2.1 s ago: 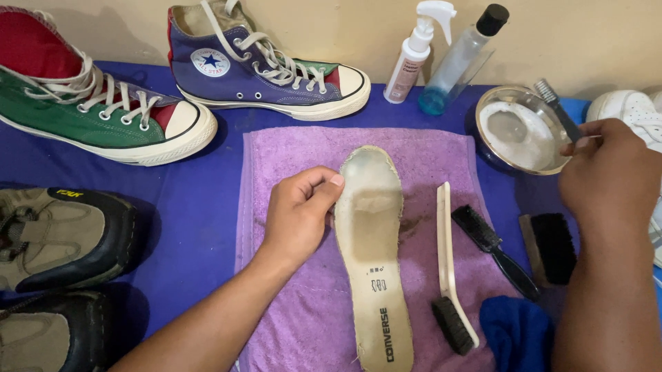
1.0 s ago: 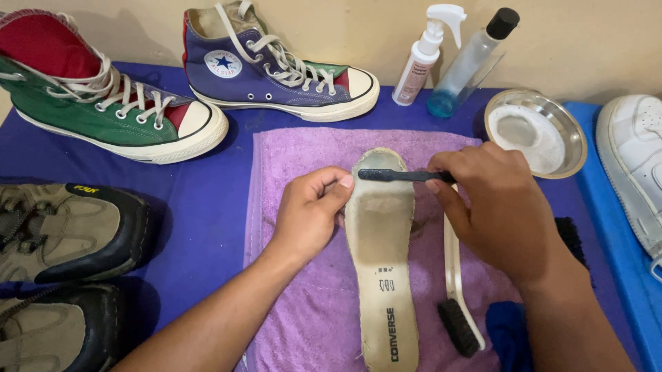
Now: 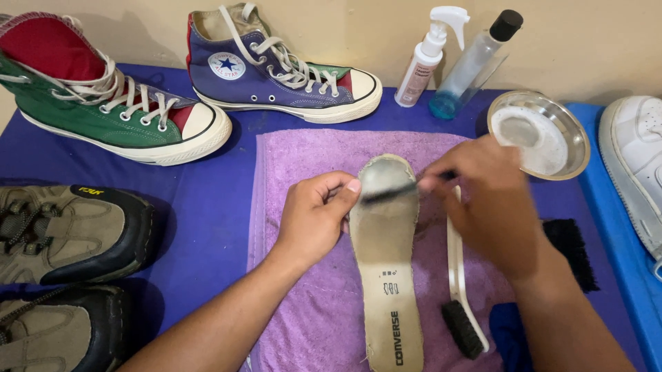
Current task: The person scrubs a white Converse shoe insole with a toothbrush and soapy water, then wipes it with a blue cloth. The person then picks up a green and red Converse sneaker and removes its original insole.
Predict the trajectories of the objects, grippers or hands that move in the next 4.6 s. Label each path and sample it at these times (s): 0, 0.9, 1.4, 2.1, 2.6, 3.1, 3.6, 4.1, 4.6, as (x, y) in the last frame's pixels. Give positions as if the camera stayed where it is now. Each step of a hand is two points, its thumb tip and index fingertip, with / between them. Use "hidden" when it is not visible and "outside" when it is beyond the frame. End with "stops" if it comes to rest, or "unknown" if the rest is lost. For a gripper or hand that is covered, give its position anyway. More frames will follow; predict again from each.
black toothbrush: (416, 186) (420, 181) (423, 179) (409, 201) (405, 207) (404, 210) (412, 196) (417, 188) (413, 193)
right hand: (424, 181)/(429, 181) (421, 178)/(436, 185) (424, 179)/(440, 181) (417, 198)/(419, 192) (408, 207)/(415, 207) (403, 212)/(417, 209) (410, 195)/(428, 190) (416, 187)/(435, 184) (414, 194)/(428, 189)

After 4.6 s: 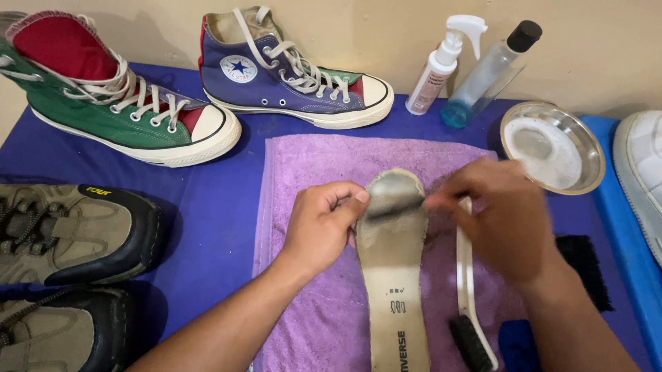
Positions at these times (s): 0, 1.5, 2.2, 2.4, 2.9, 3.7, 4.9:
black toothbrush: (423, 204) (422, 214) (420, 212) (427, 199) (418, 224) (423, 239) (507, 172)
right hand: (424, 204)/(439, 199) (424, 212)/(437, 199) (421, 214)/(436, 209) (427, 197)/(447, 192) (413, 226)/(431, 219) (422, 245)/(433, 231) (501, 190)/(519, 209)

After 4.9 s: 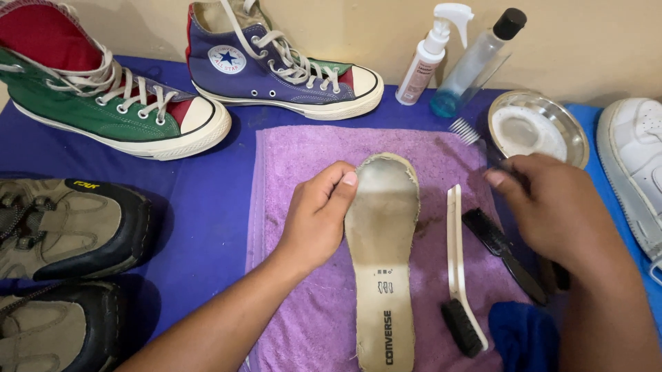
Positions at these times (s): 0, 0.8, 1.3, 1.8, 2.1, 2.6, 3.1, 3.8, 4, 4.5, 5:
white Converse insole: (382, 262) (383, 262) (382, 262) (373, 268) (373, 295) (381, 225) (369, 307) (371, 297) (369, 298) (367, 305) (377, 275)
black toothbrush: (494, 157) (470, 198) stops
blue cloth: (523, 335) (523, 335) (537, 346) (391, 224) (351, 206) (347, 282) (355, 211) (350, 223) (351, 248) (352, 251) (370, 220)
left hand: (354, 175)/(354, 200) (352, 174)/(351, 196) (348, 178)/(360, 192) (352, 175)/(341, 205) (349, 180)/(340, 207) (350, 179)/(337, 207) (349, 179)/(338, 206) (352, 180)/(349, 203) (352, 181)/(349, 203) (352, 180)/(344, 206) (350, 178)/(342, 203)
right hand: (489, 176)/(507, 195) (571, 269)/(571, 221) (541, 336)/(532, 321) (451, 210)/(451, 175) (365, 213)/(365, 169) (362, 281)/(356, 264) (358, 232)/(368, 199) (369, 227)/(366, 186) (372, 245)/(365, 227) (369, 252)/(352, 207) (389, 208)/(376, 179)

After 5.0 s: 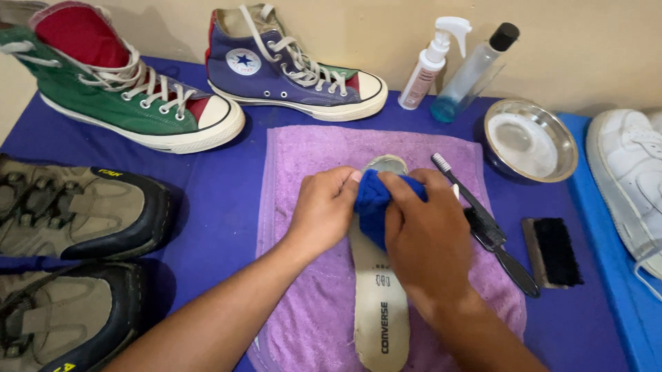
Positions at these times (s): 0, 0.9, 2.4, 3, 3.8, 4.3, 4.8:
white Converse insole: (380, 266) (382, 262) (374, 247) stops
left hand: (356, 174)/(348, 198) (357, 173)/(351, 199) (339, 163)/(347, 184) (340, 164)/(345, 188) stops

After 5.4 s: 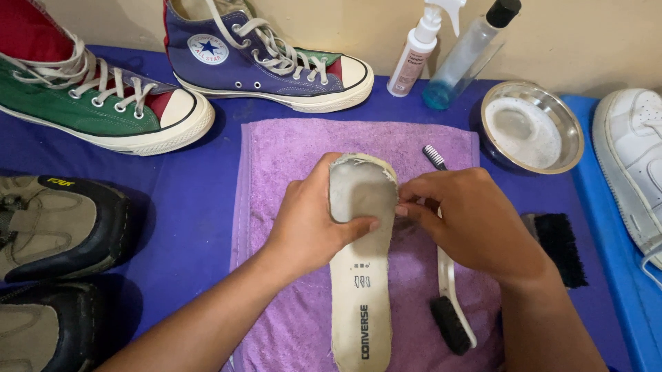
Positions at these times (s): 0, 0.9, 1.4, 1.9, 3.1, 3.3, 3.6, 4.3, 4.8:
white Converse insole: (361, 258) (354, 259) (358, 261) (357, 260) (360, 259) (365, 252) (377, 241) (397, 206) (360, 171)
left hand: (375, 224)/(354, 166) (372, 222)/(348, 170) (350, 175)/(360, 175) (342, 173)/(357, 179) (333, 168)/(351, 189) (332, 169)/(348, 186) (349, 191)/(359, 200) (383, 240)/(380, 206) (348, 180)/(345, 173)
right hand: (399, 210)/(397, 209) (430, 202)/(408, 176) (379, 224)/(383, 171) (390, 194)/(416, 125) (386, 201)/(390, 167) (399, 185)/(403, 158) (420, 170)/(423, 151) (454, 141)/(455, 131) (367, 245)/(363, 227)

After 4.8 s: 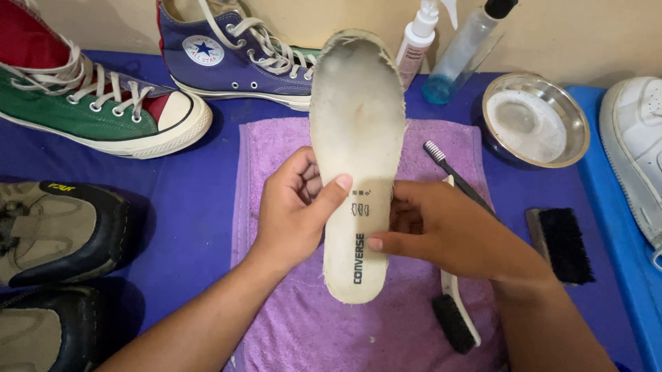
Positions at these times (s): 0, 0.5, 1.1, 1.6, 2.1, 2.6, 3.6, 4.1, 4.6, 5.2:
white Converse insole: (358, 168) (356, 163) (378, 130) (383, 100) (379, 101) (375, 104) (365, 105) (362, 106) (364, 108) (380, 112)
left hand: (346, 178)/(342, 170) (353, 185)/(348, 160) (362, 196)/(361, 165) (368, 200)/(364, 154) (367, 198)/(358, 157) (352, 181)/(358, 164) (338, 171)/(354, 185) (338, 171)/(348, 198) (346, 178)/(358, 175) (347, 179)/(362, 175)
right hand: (366, 243)/(362, 225) (372, 231)/(363, 215) (382, 206)/(374, 182) (384, 196)/(378, 158) (367, 208)/(373, 153) (377, 209)/(374, 156) (374, 208)/(374, 156) (376, 210)/(375, 155) (375, 210)/(377, 157) (392, 177)/(393, 152)

